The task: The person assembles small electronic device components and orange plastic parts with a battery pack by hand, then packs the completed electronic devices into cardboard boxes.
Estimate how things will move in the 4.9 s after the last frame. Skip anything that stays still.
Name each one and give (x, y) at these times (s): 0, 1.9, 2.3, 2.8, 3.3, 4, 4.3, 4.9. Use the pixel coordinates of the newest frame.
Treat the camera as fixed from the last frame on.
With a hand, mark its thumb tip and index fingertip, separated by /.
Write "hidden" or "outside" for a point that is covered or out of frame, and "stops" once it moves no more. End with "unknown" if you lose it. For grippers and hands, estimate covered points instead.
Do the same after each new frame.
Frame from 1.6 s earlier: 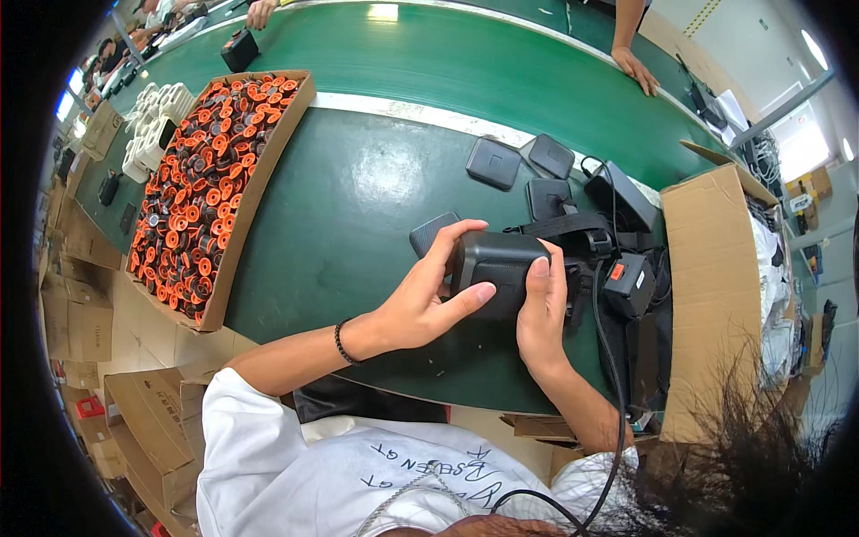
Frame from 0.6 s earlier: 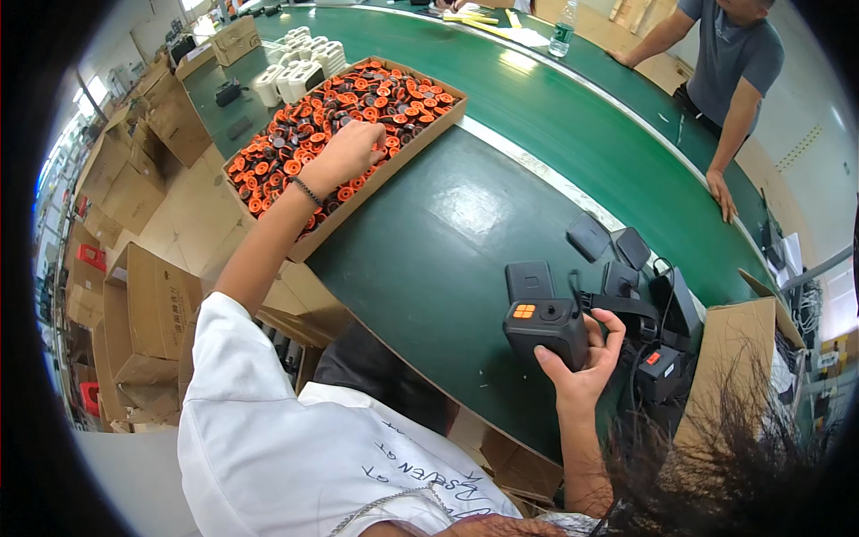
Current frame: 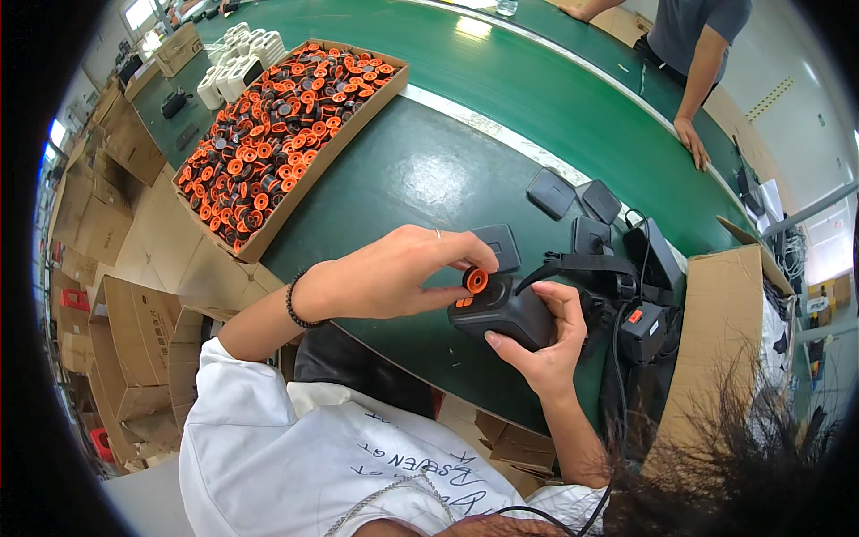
black speaker with orange buttons: (502, 314) (474, 62) stops
black speaker with orange buttons: hidden hidden (241, 376) (225, 368) (397, 254) (503, 260) (508, 268) (509, 270)
black square grille cover: (497, 248) (497, 248) (497, 248) (480, 261) (516, 303) (516, 278) stops
orange and black knob: (475, 279) (481, 46) (481, 46) (481, 46) (481, 46) (481, 46) hidden hidden
left hand: (457, 292)/(492, 266) (196, 356)/(194, 354) (251, 373)/(234, 365) (219, 373)/(213, 357) (347, 234)/(428, 227) (496, 243)/(529, 241) (492, 259)/(516, 216) (493, 272)/(510, 220)
right hand: (490, 339)/(533, 287) (497, 295)/(508, 268) (507, 277)/(522, 241) (490, 285)/(503, 236) (509, 358)/(549, 275) (502, 323)/(544, 279) (508, 321)/(534, 283) (508, 325)/(526, 285)

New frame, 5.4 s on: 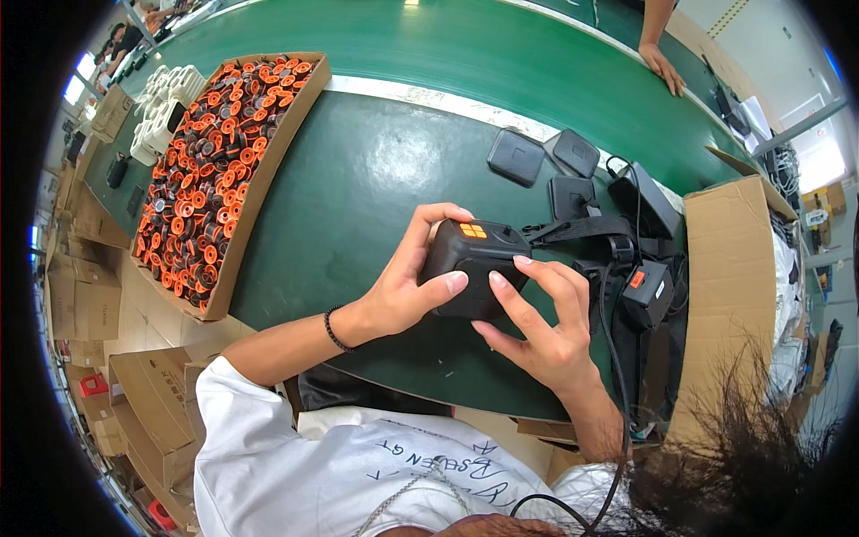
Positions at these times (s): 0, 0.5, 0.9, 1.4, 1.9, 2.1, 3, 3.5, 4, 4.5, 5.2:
black speaker with orange buttons: (476, 267) (479, 272) (482, 276) (479, 254) (489, 275) (487, 277) (499, 262) (498, 262) (506, 251) (502, 271) (510, 268)
black square grille cover: (478, 289) (480, 295) (481, 298) (508, 299) (499, 299) (492, 298) (500, 266) (499, 266) (516, 268) (506, 296) (513, 280)
left hand: (464, 279)/(466, 212) (467, 274)/(467, 215) (463, 267)/(470, 222) (451, 238)/(468, 209) (468, 273)/(474, 224) (469, 276)/(471, 223) (482, 307)/(473, 197) (478, 306)/(476, 191) (479, 295)/(485, 217) (478, 314)/(503, 237) (237, 174)/(237, 147)
right hand: (495, 320)/(494, 284) (500, 323)/(497, 286) (500, 324)/(506, 280) (499, 329)/(507, 287) (501, 332)/(499, 293) (506, 317)/(542, 243) (501, 305)/(541, 228) (497, 304)/(537, 226) (491, 302)/(551, 228) (516, 291)/(533, 244) (533, 291)/(531, 245)

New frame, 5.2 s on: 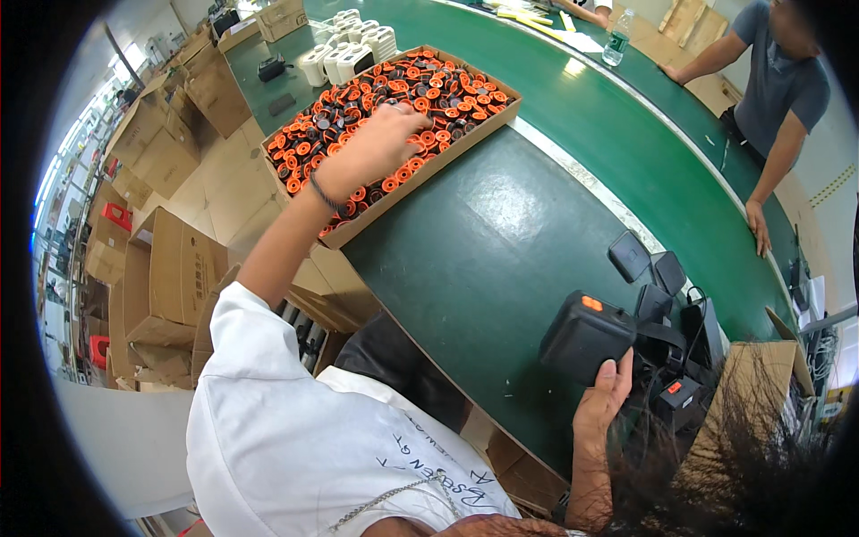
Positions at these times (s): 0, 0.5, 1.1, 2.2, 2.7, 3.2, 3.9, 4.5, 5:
black speaker with orange buttons: (587, 340) (561, 350) (553, 367) (609, 232) (612, 126) stops
black speaker with orange buttons: hidden hidden hidden hidden hidden hidden (296, 348) (345, 336) (618, 328)
black square grille cover: (584, 350) (564, 366) (558, 382) hidden hidden hidden hidden hidden hidden
black square grille cover: (628, 256) (628, 256) (628, 256) (628, 256) (621, 290) (610, 330) (611, 332) (600, 367) (630, 354)
orange and black knob: hidden (464, 186) (548, 327) (617, 200) (626, 109) stops
left hand: (415, 147)/(427, 127) (457, 198)/(484, 182) (538, 337)/(568, 320) (614, 249)/(629, 201) (635, 271)/(648, 215) (572, 353)/(619, 322) (302, 358)/(288, 337) (306, 301)/(370, 280) (609, 290)/(631, 294)
right hand: (606, 359)/(616, 327) (586, 367)/(604, 326) (568, 378)/(592, 339) (593, 344)/(641, 326) (593, 340)/(629, 323) (612, 341)/(628, 317) (623, 349)/(630, 329) (601, 372)/(616, 338) (637, 360)/(640, 341)

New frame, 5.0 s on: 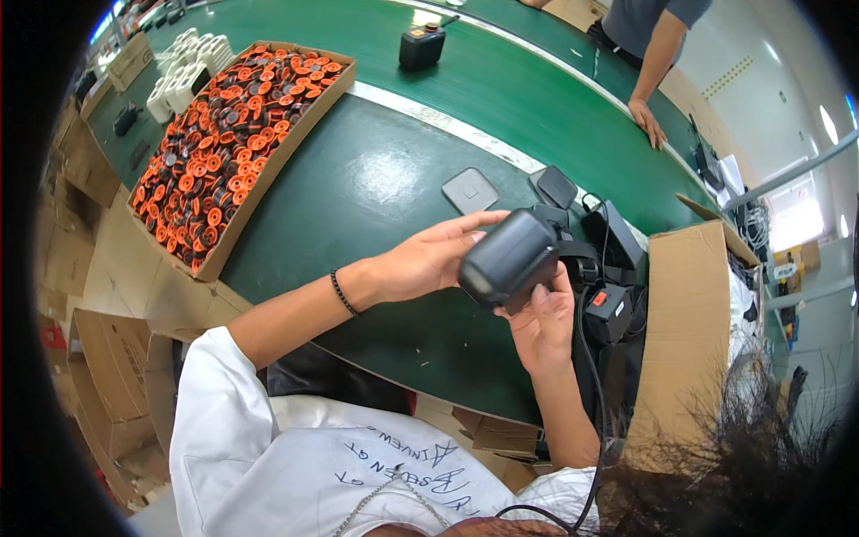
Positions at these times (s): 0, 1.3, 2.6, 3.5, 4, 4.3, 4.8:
black speaker with orange buttons: (507, 259) (479, 265) (484, 296) (489, 258) (493, 254) (508, 281) (490, 306)
black square grille cover: (533, 281) (489, 284) (484, 304) (493, 260) (494, 261) (506, 291) (498, 314)
left hand: (480, 224)/(511, 219) (467, 224)/(496, 222) (469, 277)/(481, 249) (479, 285)/(477, 203) (470, 281)/(485, 199) (486, 310)/(507, 233) (264, 128)/(270, 111)
right hand: (541, 286)/(538, 265) (497, 294)/(525, 259) (521, 282)/(513, 263) (505, 278)/(526, 239) (494, 287)/(533, 236) (547, 279)/(531, 253) (532, 273)/(501, 258)

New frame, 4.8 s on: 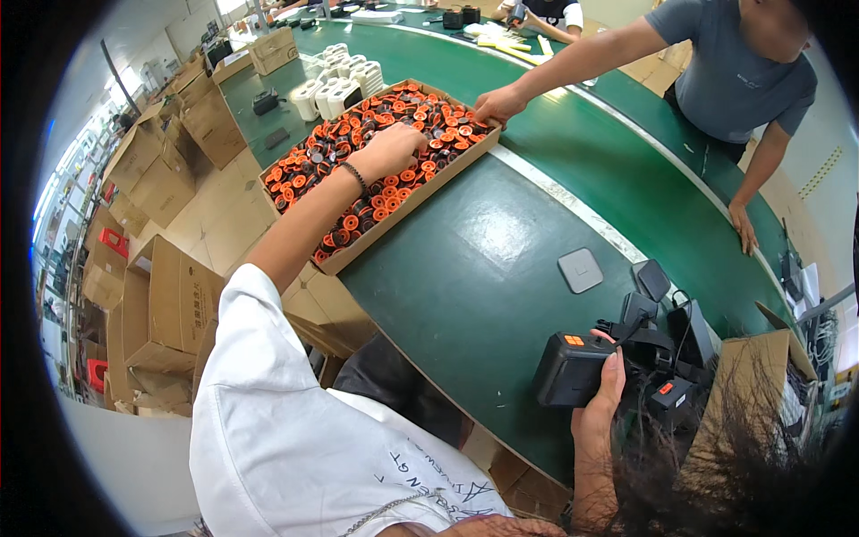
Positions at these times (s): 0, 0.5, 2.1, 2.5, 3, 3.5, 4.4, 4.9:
black speaker with orange buttons: (574, 371) (552, 378) (582, 132) (540, 127) stops
black speaker with orange buttons: hidden hidden hidden hidden (299, 360) (305, 379) (570, 316) (578, 313)
black square grille cover: (578, 380) (551, 394) hidden hidden hidden hidden hidden hidden
black square grille cover: (580, 270) (580, 270) (580, 270) (580, 270) (584, 267) (604, 316) (608, 333) (598, 334)
orange and black knob: hidden (537, 327) hidden (553, 110) (553, 110) (553, 110) (553, 110) hidden
left hand: (412, 160)/(420, 148) (526, 341)/(550, 320) (591, 145)/(590, 106) (258, 223)/(254, 207) (308, 367)/(296, 353) (316, 384)/(303, 374) (566, 265)/(607, 308) (573, 282)/(592, 288)
right hand: (618, 350)/(596, 332) (566, 370)/(585, 352) (593, 348)/(599, 338) (574, 346)/(596, 318) (586, 287)/(597, 274) (634, 324)/(632, 307) (605, 347)/(616, 329) (593, 349)/(626, 321)

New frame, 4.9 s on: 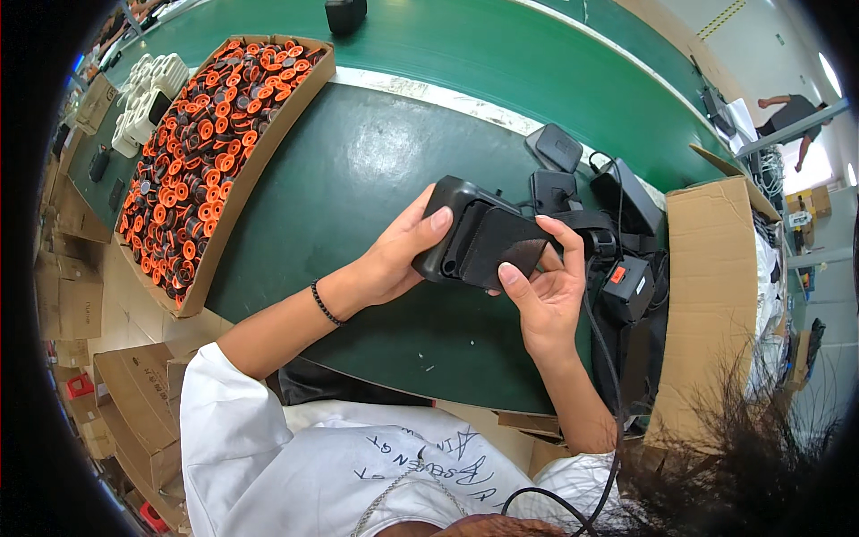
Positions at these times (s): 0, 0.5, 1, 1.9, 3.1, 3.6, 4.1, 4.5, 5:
black speaker with orange buttons: (467, 232) (476, 238) (467, 243) (480, 282) (483, 241) (467, 248) (489, 278) (459, 289) (437, 321)
black square grille cover: (503, 250) (490, 257) (474, 262) (479, 294) (487, 245) (464, 260) (495, 297) (459, 311) (444, 343)
orange and black knob: hidden hidden hidden hidden hidden hidden hidden (273, 82) (415, 283)
left hand: (440, 202)/(476, 190) (448, 226)/(467, 178) (459, 253)/(464, 203) (451, 265)/(470, 220) (472, 280)/(458, 170) (440, 217)/(455, 189) (291, 114)/(291, 97) (277, 89)/(281, 76) (400, 294)/(437, 261)
right hand: (504, 269)/(536, 217) (490, 278)/(524, 226) (499, 269)/(533, 228) (526, 277)/(521, 232) (517, 247)/(525, 208) (480, 267)/(497, 213) (552, 266)/(520, 221) (493, 273)/(492, 232) (451, 312)/(461, 257)

